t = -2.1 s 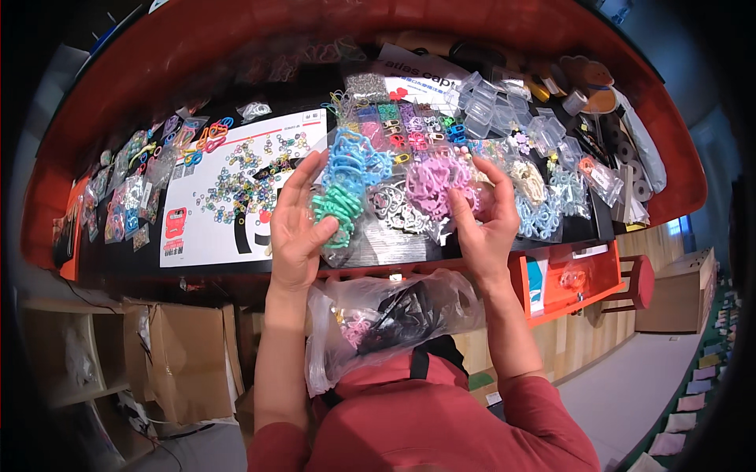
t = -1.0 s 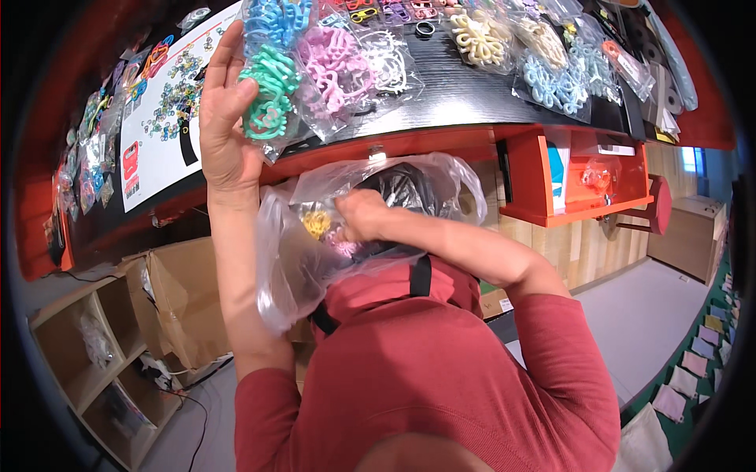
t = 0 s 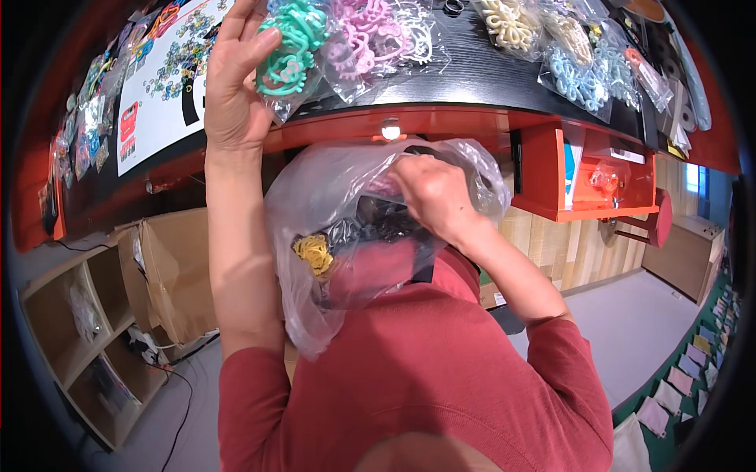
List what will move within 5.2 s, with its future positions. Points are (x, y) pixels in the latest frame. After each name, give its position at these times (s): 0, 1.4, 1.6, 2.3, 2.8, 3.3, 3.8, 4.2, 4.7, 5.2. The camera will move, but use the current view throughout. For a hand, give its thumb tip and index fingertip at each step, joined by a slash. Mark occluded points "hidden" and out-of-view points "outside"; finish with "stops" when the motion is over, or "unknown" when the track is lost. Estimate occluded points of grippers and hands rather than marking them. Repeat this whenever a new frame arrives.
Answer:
packets of blue and green clasps: (292, 29) outside (230, 13) outside outside (349, 7) (487, 69) (544, 150) (328, 199) (375, 229)
packet of lilac-pink clasps: (364, 35) (319, 32) (303, 45) (319, 44) (389, 86) (377, 90) (419, 155) (446, 204) hidden hidden
packet of light pink clasps: (383, 185) (491, 17) (492, 19) (461, 7) (419, 17) (404, 11) (452, 55) (497, 108) (350, 185) (370, 189)
packet of white clasps: (413, 32) (413, 32) (413, 32) (413, 32) hidden hidden hidden (414, 154) hidden hidden
large translucent plastic bag: (372, 224) (372, 224) (372, 224) (372, 224) (372, 224) (372, 224) (372, 224) (357, 207) (344, 216) (343, 224)
left hand: (271, 38)/outside (224, 52)/(237, 6) (207, 63)/(232, 24) (227, 36)/outside (363, 48)/outside (358, 60)/outside (309, 261)/(280, 239) (342, 288)/(337, 266) (293, 306)/(251, 223) (304, 327)/(268, 250)
right hand: (402, 187)/(405, 180) (501, 30)/(528, 22) (504, 34)/(528, 26) (484, 26)/(503, 16) (446, 5)/(440, 16) (326, 40)/outside (460, 48)/(443, 3) (514, 158)/(477, 101) (372, 216)/(357, 183) (341, 263)/(323, 250)

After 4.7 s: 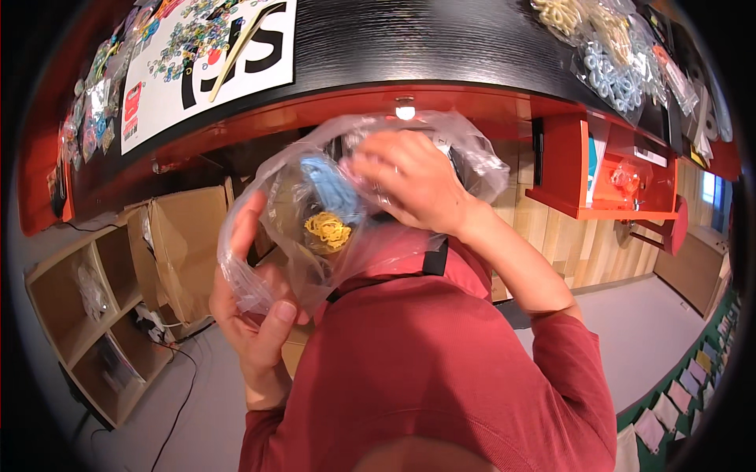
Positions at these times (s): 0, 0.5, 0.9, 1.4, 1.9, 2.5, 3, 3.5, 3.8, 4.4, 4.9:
packets of blue and green clasps: (333, 186) (385, 218) stops
packet of light pink clasps: (358, 171) (382, 178) stops
large translucent plastic bag: (348, 206) (349, 213) (345, 209) (370, 227) stops
packet of yellow clasps: (327, 231) (318, 230) (354, 210) (380, 57) outside (390, 17) (396, 31) (398, 62) (404, 60) (414, 58) (424, 96)
left hand: (291, 300)/(251, 210) (303, 320)/(268, 239) (265, 276)/(245, 231) (275, 131)/(259, 53) (372, 21)/(356, 10) (375, 34)/(361, 25) (371, 39)/(364, 18) (374, 16)/(379, 12) (386, 11)/(389, 13) (406, 21)/(401, 11) (414, 41)/(429, 27)
right hand: (382, 203)/(367, 168) (349, 250)/(331, 236) (365, 217)/(351, 193) (437, 57)/(424, 26) (425, 4)/outside (418, 0)/outside (448, 7)/outside (436, 41)/(436, 19) (442, 46)/(449, 29) (457, 37)/(458, 35) (464, 41)/(463, 38)

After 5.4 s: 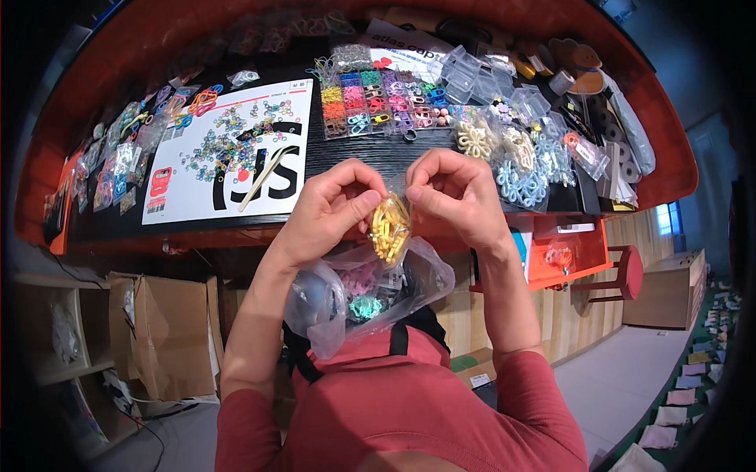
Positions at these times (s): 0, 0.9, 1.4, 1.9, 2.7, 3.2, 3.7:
packet of yellow clasps: (389, 228) (380, 205) (379, 196) (358, 182) (330, 194) (334, 194) (338, 179)
left hand: (378, 195)/(382, 193) (362, 176)/(358, 171) (349, 170)/(355, 168) (379, 195)/(334, 157) (331, 189)/(332, 167) (341, 189)/(337, 168) (337, 166)/(342, 157)
right hand: (412, 193)/(416, 189) (411, 217)/(413, 207) (425, 207)/(450, 201) (398, 196)/(419, 154) (446, 164)/(453, 161) (407, 186)/(408, 182) (412, 174)/(400, 167)

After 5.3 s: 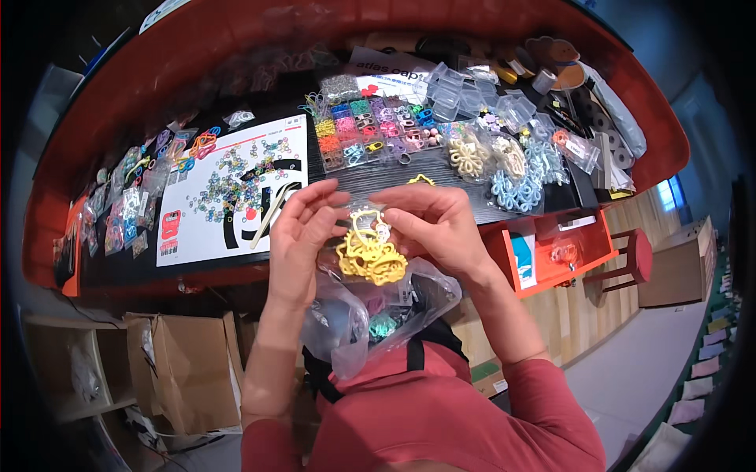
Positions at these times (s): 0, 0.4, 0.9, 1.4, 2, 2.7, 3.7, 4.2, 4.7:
large translucent plastic bag: (378, 314) (378, 314) (378, 314) (378, 314) (378, 314) (378, 307) (364, 308) (361, 306) (375, 303)
packet of yellow clasps: (371, 251) (394, 278) (383, 268) (471, 278) hidden hidden (552, 253) stops
packets of light blue and beige clasps: (514, 179) (514, 179) (514, 179) (514, 179) (514, 179) (509, 176) (366, 308) stops
packet of cream clasps: (467, 157) (467, 157) (467, 157) (467, 157) (467, 157) (467, 157) (467, 157) (379, 290) (335, 336)
left hand: (331, 203)/(334, 185) (333, 207)/(350, 190) (363, 237)/(355, 210) (454, 300)/(460, 249) (303, 283)/(305, 294) (359, 334)/(359, 329) (305, 330)/(291, 290) (308, 318)/(291, 276) (311, 322)/(291, 281)
right hand: (389, 214)/(373, 196) (417, 216)/(391, 190) (395, 240)/(407, 183) (514, 276)/(504, 266) (541, 242)/(546, 230) (506, 198)/(509, 161) (456, 180)/(477, 143) (405, 305)/(390, 263) (558, 183)/(554, 155)

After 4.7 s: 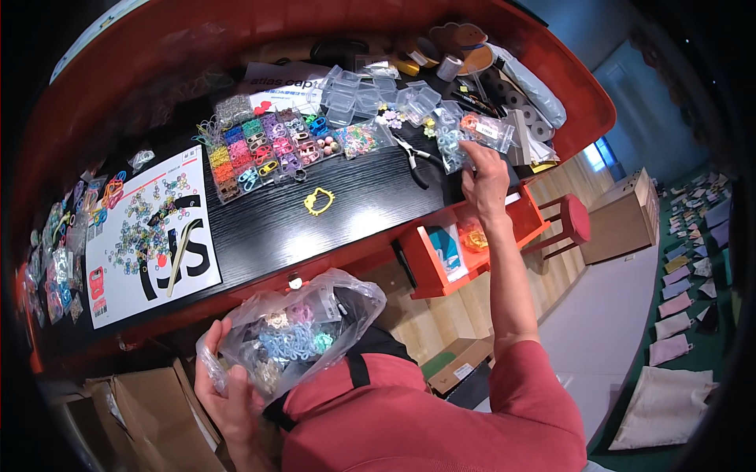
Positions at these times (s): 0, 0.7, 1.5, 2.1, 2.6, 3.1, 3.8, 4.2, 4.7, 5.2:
large translucent plastic bag: (293, 334) (282, 343) (184, 452) (110, 451) (113, 426) stops
yellow cat-shaped clasp: (319, 201) (319, 201) (319, 201) (319, 201) (319, 201) (317, 199) (272, 209) (282, 219) (279, 226) (318, 276)
packets of light blue and beige clasps: (286, 336) (269, 353) hidden hidden hidden hidden hidden hidden hidden hidden
packet of pale blue clasps: (452, 147) (247, 360) hidden hidden hidden hidden hidden hidden hidden hidden
cream tweezers: (180, 255) (180, 255) (180, 255) (180, 255) (180, 255) (180, 255) (180, 255) (180, 255) (180, 255) (177, 271)
left hand: (237, 366)/(212, 325) (247, 375)/(227, 340) outside/(158, 441) unknown
right hand: (471, 167)/(463, 140) (344, 301)/(335, 268) (257, 429)/(234, 408) (303, 334)/(298, 336) (303, 334)/(294, 328) (331, 199)/(333, 186) (327, 204)/(332, 200) (409, 171)/(429, 145) (404, 163)/(421, 142) (207, 248)/(194, 242)

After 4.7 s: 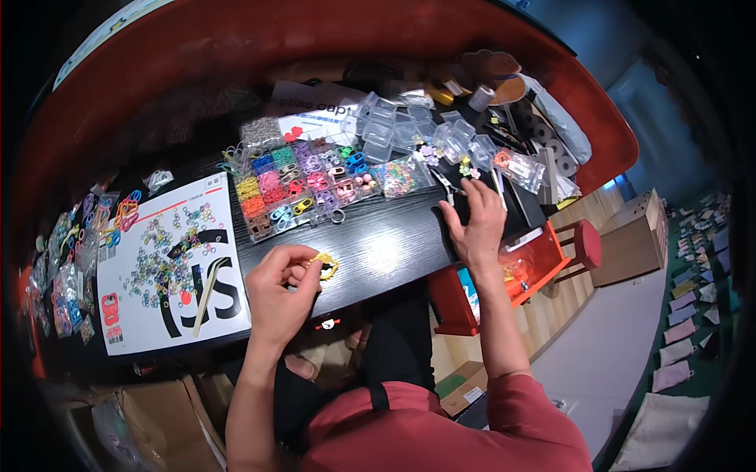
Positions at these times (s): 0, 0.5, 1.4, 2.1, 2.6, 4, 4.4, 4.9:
yellow cat-shaped clasp: (324, 265) (361, 319) (364, 263) (370, 227) (369, 230) (253, 166) (248, 166) (204, 147)
cream tweezers: (207, 295) (210, 301) (295, 120) (330, 108) (302, 138) (297, 135) (294, 138) (284, 157)
left hand: (317, 264)/(315, 257) (363, 319)/(366, 311) (374, 250)/(371, 251) (359, 229)/(364, 228) (366, 235)/(376, 222) (250, 163)/(247, 165) (245, 164)/(243, 166) (202, 144)/(200, 144)
right hand: (449, 203)/(467, 183) (243, 280)/(228, 273) (291, 143)/(290, 136) (318, 121)/(314, 122) (289, 161)/(285, 153) (281, 152)/(276, 147) (279, 154)/(275, 149) (277, 171)/(271, 161)

